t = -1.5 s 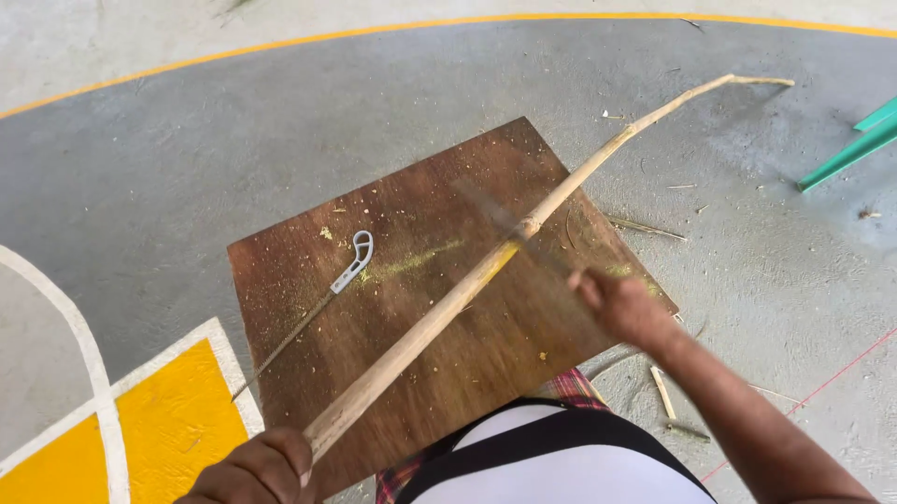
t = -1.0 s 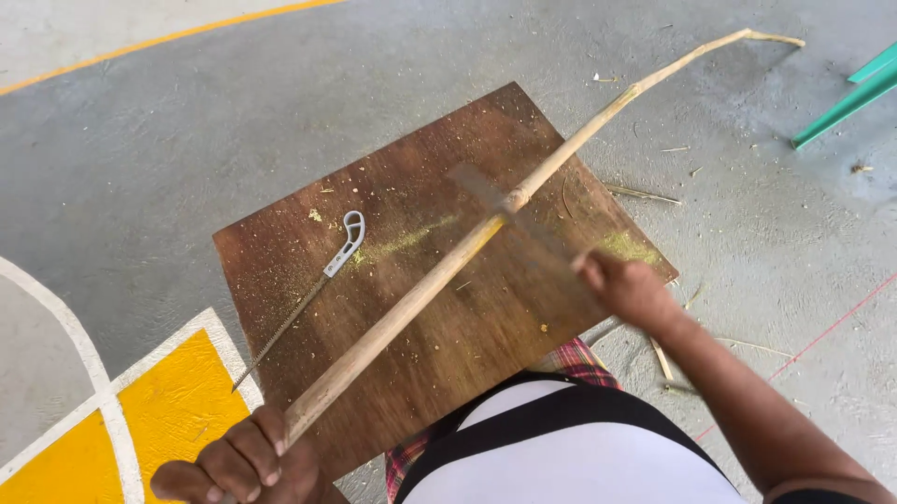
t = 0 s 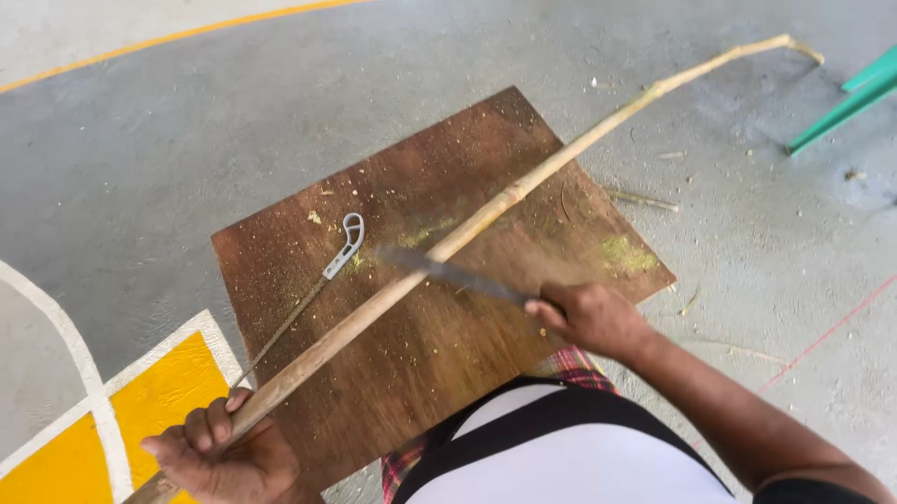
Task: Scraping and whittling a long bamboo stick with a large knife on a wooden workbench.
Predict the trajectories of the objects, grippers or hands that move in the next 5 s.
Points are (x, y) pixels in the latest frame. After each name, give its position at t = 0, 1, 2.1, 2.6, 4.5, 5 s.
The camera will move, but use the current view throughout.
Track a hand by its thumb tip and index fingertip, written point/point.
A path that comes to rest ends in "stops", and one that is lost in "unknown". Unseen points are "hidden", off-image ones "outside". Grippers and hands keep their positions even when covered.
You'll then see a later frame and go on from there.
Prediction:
long bamboo stick: (498, 206) (487, 200) (476, 198) (483, 197) hidden hidden
large knife with dark handle: (476, 283) (589, 191) (547, 206) (591, 178) (611, 186) (612, 187)
left hand: (145, 446)/(197, 454) (179, 392)/(185, 411) (162, 335)/(163, 340) (169, 381)/(189, 371) unknown
right hand: (539, 291)/(560, 292) (613, 229)/(629, 242) (559, 247)/(576, 254) (608, 214)/(624, 230) (618, 234)/(640, 237) (622, 239)/(643, 242)

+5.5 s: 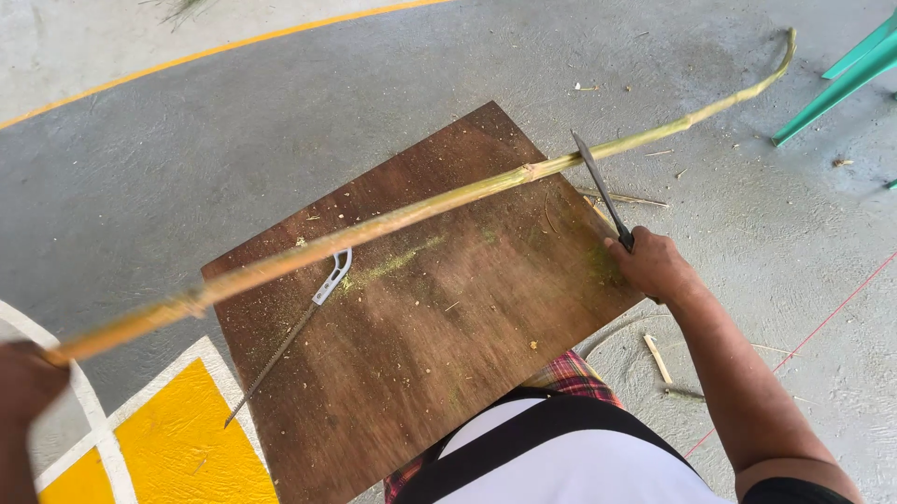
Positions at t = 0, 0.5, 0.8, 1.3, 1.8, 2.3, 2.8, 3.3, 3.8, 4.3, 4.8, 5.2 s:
long bamboo stick: (484, 188) (556, 135) (577, 134) (579, 161) (578, 159) (572, 162) (586, 166) (579, 180) (577, 177) (575, 177) (566, 174) (571, 168)
large knife with dark handle: (604, 193) (597, 181) (589, 222) (578, 163) (494, 210) (483, 230) (598, 180) (608, 200) (576, 202) (553, 201) (501, 238) (503, 249)
left hand: (63, 370)/(48, 367) (409, 191)/(415, 149) (415, 211)/(413, 167) (410, 266)/(386, 247) (411, 286)/(392, 281) (414, 286)/(394, 272) (390, 274)/(391, 251) (438, 291)/(453, 294) (454, 300)/(462, 288) (459, 308)/(454, 296) (473, 346)/(451, 283) (463, 329)/(465, 275)
right hand: (608, 240)/(633, 246) (601, 243)/(608, 255) (622, 274)/(636, 263) (590, 200)/(607, 205) (534, 249)/(547, 240) (531, 261)/(540, 246) (607, 227)/(625, 234) (614, 236)/(639, 243) (595, 239)/(604, 242) (580, 232)/(590, 230) (566, 260)/(573, 253) (566, 274)/(576, 265)

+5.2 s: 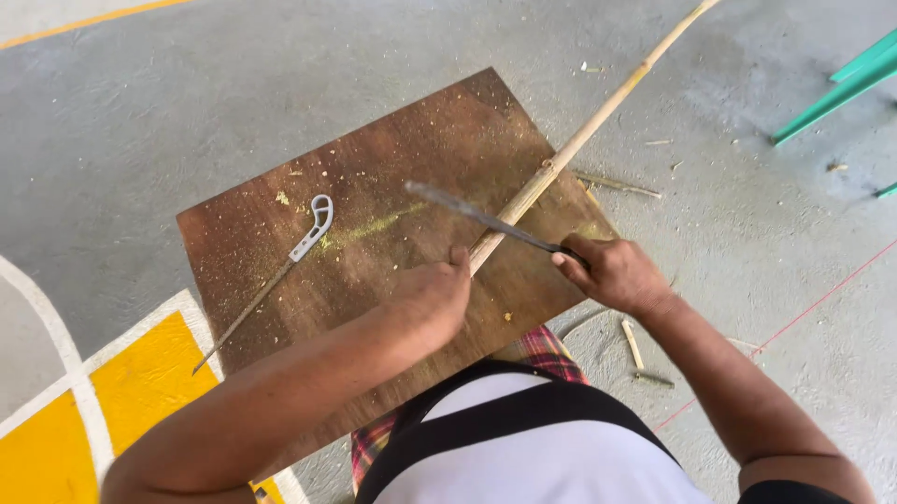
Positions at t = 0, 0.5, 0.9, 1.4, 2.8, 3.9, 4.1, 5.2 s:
long bamboo stick: (575, 143) (575, 147) (572, 151) (590, 139) (585, 138) (610, 130) stops
large knife with dark handle: (498, 224) (566, 173) (549, 175) (579, 162) (540, 190) (611, 130) (673, 120) (661, 139)
left hand: (449, 299)/(456, 244) (450, 287)/(458, 240) (459, 259)/(451, 243) (455, 254)/(455, 240) (433, 258)/(436, 236) (403, 254)/(408, 219) (401, 257)/(406, 222) (397, 257)/(393, 228)
right hand: (558, 253)/(569, 246) (593, 221)/(608, 206) (580, 204)/(607, 208) (599, 198)/(622, 196) (594, 224)/(620, 224) (622, 176)/(604, 204) (679, 159)/(647, 177) (633, 180)/(603, 200)

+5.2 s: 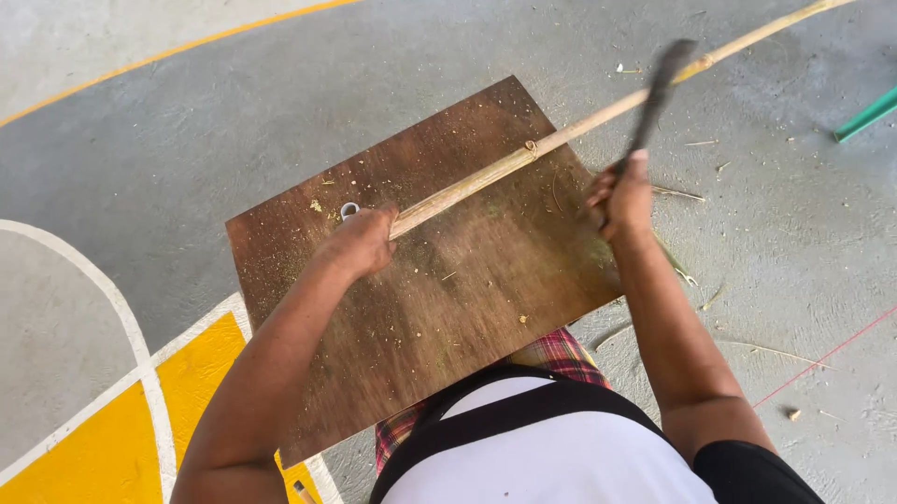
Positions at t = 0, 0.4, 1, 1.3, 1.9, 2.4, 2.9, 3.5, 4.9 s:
long bamboo stick: (596, 119) (603, 122) (594, 113) (595, 109) (562, 112) (562, 108) (564, 111) (597, 110) (586, 102)
large knife with dark handle: (648, 118) (547, 165) (538, 124) (529, 163) (538, 140) (750, 104) (611, 113) (462, 174) (533, 160)
left hand: (391, 247)/(390, 221) (390, 250)/(390, 231) (388, 248)/(391, 229) (380, 242)/(389, 211) (376, 239)/(385, 218) (364, 244)/(383, 214) (379, 238)/(385, 212) (390, 224)/(391, 208) (386, 235)/(397, 215)
right hand: (623, 162)/(592, 184) (595, 166)/(576, 190) (565, 154)/(556, 183) (556, 207)/(584, 205) (571, 166)/(602, 186) (754, 127)/(785, 148) (629, 154)/(652, 162) (511, 202)/(530, 196) (562, 197)/(588, 200)

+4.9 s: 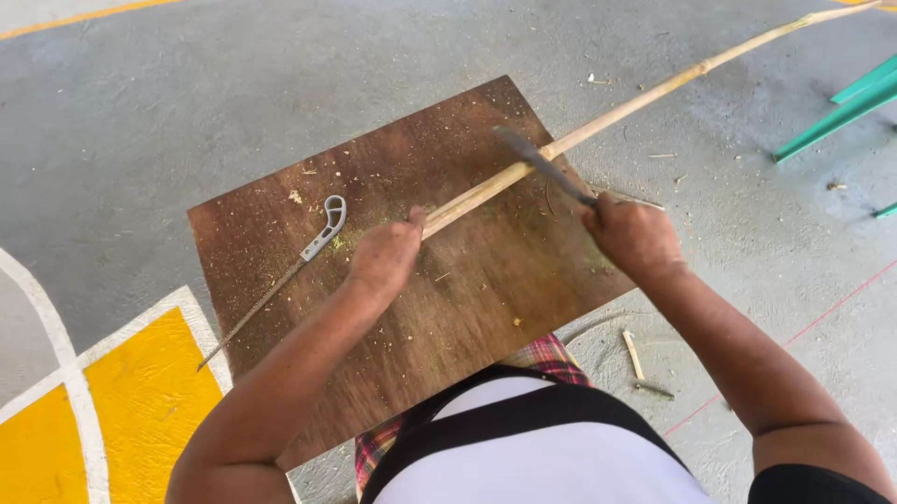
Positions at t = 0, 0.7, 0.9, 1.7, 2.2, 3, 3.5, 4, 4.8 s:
long bamboo stick: (610, 118) (601, 120) (609, 121) (599, 128) (598, 121) (595, 130) (590, 133) (549, 189) (475, 267)
large knife with dark handle: (549, 169) (499, 206) (595, 147) (549, 160) (514, 196) (525, 214) (526, 225) (523, 240) (484, 249)
left hand: (392, 236)/(404, 215) (424, 258)/(408, 252) (419, 252)/(402, 244) (433, 242)/(407, 241) (428, 242)/(403, 231) (418, 259)/(402, 247) (421, 268)/(403, 265) (333, 308)/(306, 295) (139, 497)/(117, 470)
right hand: (577, 208)/(599, 212) (561, 236)/(577, 231) (619, 175)/(642, 191) (575, 199)/(596, 206) (548, 231)/(566, 224) (565, 250)/(588, 250) (567, 276)/(586, 277) (559, 302)/(568, 323) (527, 301)/(547, 286)

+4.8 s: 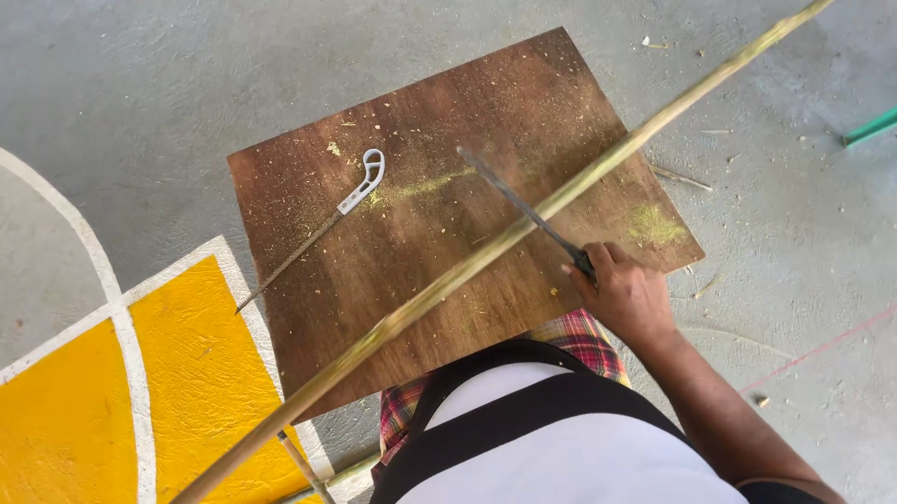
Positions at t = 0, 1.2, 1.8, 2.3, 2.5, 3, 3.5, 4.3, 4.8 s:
long bamboo stick: (505, 241) (473, 229) (441, 259) (433, 257) (419, 260) (387, 249) (396, 239) stops
large knife with dark handle: (530, 213) (552, 169) (488, 205) (486, 199) (555, 146) (583, 98) (541, 137) (480, 191) (605, 45)
left hand: (163, 417)/(145, 389) (187, 434)/(180, 417) (300, 338)/(288, 297) (398, 294)/(408, 258) (337, 339)/(343, 309) (372, 299)/(360, 263) (391, 258)/(403, 219) (441, 223)/(428, 201) (438, 214)/(419, 217)
right hand: (568, 270)/(591, 258) (583, 225)/(611, 216) (527, 258)/(544, 223) (535, 240)/(542, 205) (598, 189)/(610, 176) (604, 162)/(619, 142) (583, 193)/(592, 162) (525, 218)/(527, 185) (632, 75)/(643, 85)

